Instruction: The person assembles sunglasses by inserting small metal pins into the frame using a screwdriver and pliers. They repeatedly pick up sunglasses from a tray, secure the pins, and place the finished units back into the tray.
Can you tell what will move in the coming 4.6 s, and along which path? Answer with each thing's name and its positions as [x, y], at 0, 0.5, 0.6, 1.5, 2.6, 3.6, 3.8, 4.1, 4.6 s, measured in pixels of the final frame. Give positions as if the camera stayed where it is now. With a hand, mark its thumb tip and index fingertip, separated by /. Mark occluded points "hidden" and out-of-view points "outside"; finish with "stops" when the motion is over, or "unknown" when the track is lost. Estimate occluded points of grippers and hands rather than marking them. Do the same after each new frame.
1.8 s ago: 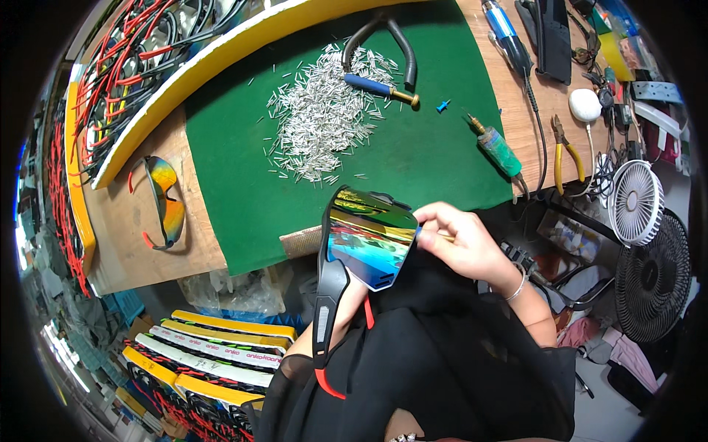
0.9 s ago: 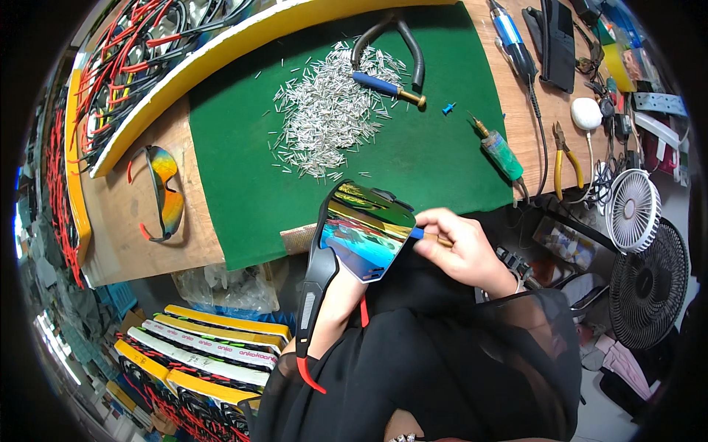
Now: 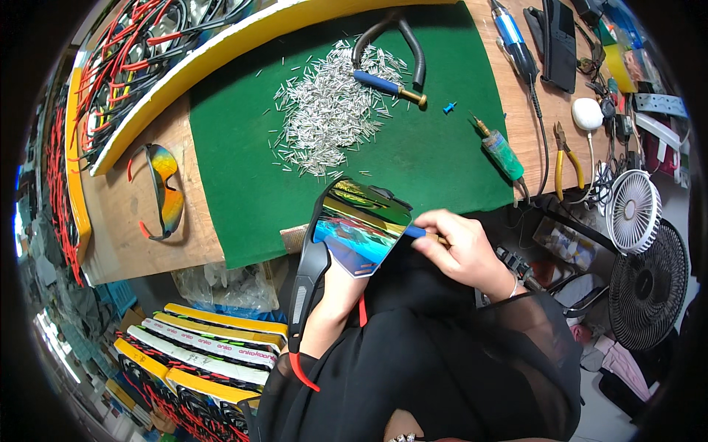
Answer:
black sunglasses with mirrored lens and red tips: [355, 228] [352, 225] [352, 225] [350, 224] [357, 225] [360, 225] [360, 224] [362, 225] [370, 226]
left hand: [371, 216]/[388, 233] [366, 219]/[383, 232] [367, 218]/[384, 230] [368, 214]/[389, 230] [372, 215]/[389, 228] [370, 212]/[391, 222] [368, 211]/[390, 220] [371, 209]/[394, 220] [367, 224]/[382, 235]

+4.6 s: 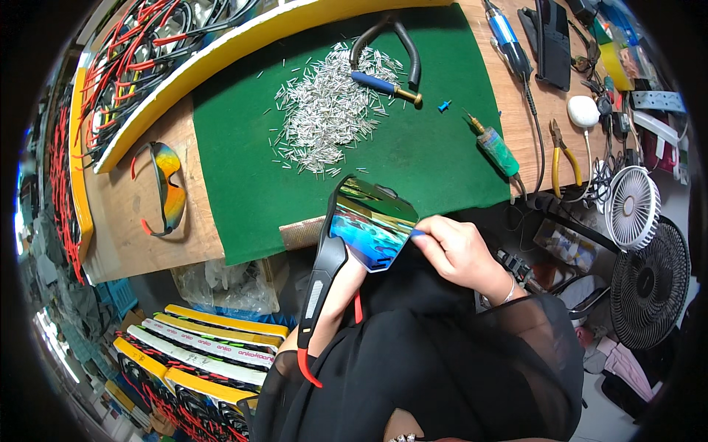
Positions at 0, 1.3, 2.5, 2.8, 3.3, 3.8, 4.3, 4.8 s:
black sunglasses with mirrored lens and red tips: [366, 224] [320, 231] [348, 250] [353, 251] [290, 233] [352, 254] [246, 232] [335, 227]
blue and brass hand screwdriver: [418, 233] [401, 119] stops
yellow-handled pliers: [561, 151] [554, 145] [417, 260] [419, 261] [423, 257] [419, 262] [428, 271] [564, 146]
left hand: [363, 222]/[378, 234] [371, 217]/[386, 228] [352, 224]/[372, 231] [346, 227]/[364, 232] [340, 214]/[359, 222] [349, 226]/[369, 231] [315, 210]/[337, 218] [368, 222]/[384, 234]
right hand: [413, 244]/[418, 225] [546, 155]/[561, 160] [402, 270]/[400, 243] [404, 271]/[400, 249] [420, 276]/[415, 248] [404, 269]/[399, 242] [435, 283]/[430, 260] [554, 151]/[574, 141]

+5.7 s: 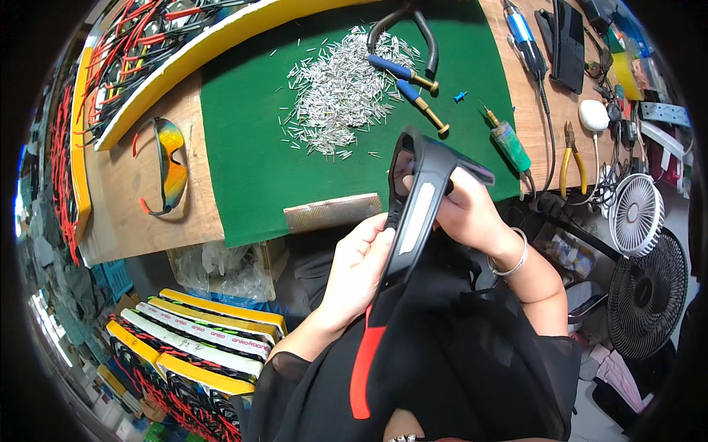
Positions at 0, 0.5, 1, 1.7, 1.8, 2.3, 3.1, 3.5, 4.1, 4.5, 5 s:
black sunglasses with mirrored lens and red tips: [426, 182] [426, 194] [405, 197] [292, 208] [301, 199] [301, 189] [305, 192] [299, 170] [323, 162] [322, 160] [334, 164]
green corded electric screwdriver: [509, 144] [509, 144] [509, 144] [509, 144] [502, 136] [436, 157] [425, 143] [438, 150] [420, 220] [417, 216] hidden
left hand: [392, 228]/[403, 212] [397, 229]/[410, 218] [390, 227]/[403, 217] [344, 205]/[366, 228] [348, 199]/[374, 220] [339, 195]/[360, 207] [347, 201]/[366, 217] [352, 197]/[372, 216] [357, 194]/[376, 218] [356, 192]/[378, 212] [358, 192]/[378, 212]
right hand: [410, 185]/[406, 186] [415, 197]/[399, 184] [408, 194]/[398, 184] [508, 141]/[522, 111] [496, 140]/[510, 111] [415, 161]/[409, 129] [411, 157]/[398, 125] [422, 168]/[399, 136] [418, 228]/[395, 208] [417, 223]/[395, 204] [411, 219]/[398, 201]

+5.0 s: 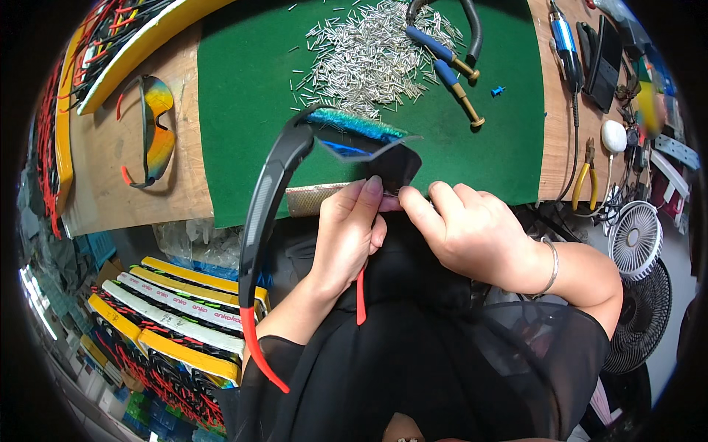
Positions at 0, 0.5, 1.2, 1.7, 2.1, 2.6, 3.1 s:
black sunglasses with mirrored lens and red tips: [348, 141] [350, 133] [319, 123] [392, 146] [380, 121] [353, 148] [343, 171]
blue and brass hand screwdriver: [457, 91] [457, 91] [457, 91] [457, 91] [457, 91] [457, 91] [471, 144]
green corded electric screwdriver: hidden hidden [527, 115] [530, 136] stops
left hand: [373, 177]/[391, 201] [372, 177]/[392, 204] [377, 176]/[395, 197] [391, 215]/[408, 202] [381, 211]/[397, 188] [403, 215]/[419, 218] [401, 209]/[419, 222]
right hand: [429, 214]/[417, 193] [421, 215]/[409, 188] [519, 135]/[529, 103] [417, 164]/[405, 139] [412, 146]/[401, 130] [438, 165]/[438, 129] [477, 153]/[481, 141]

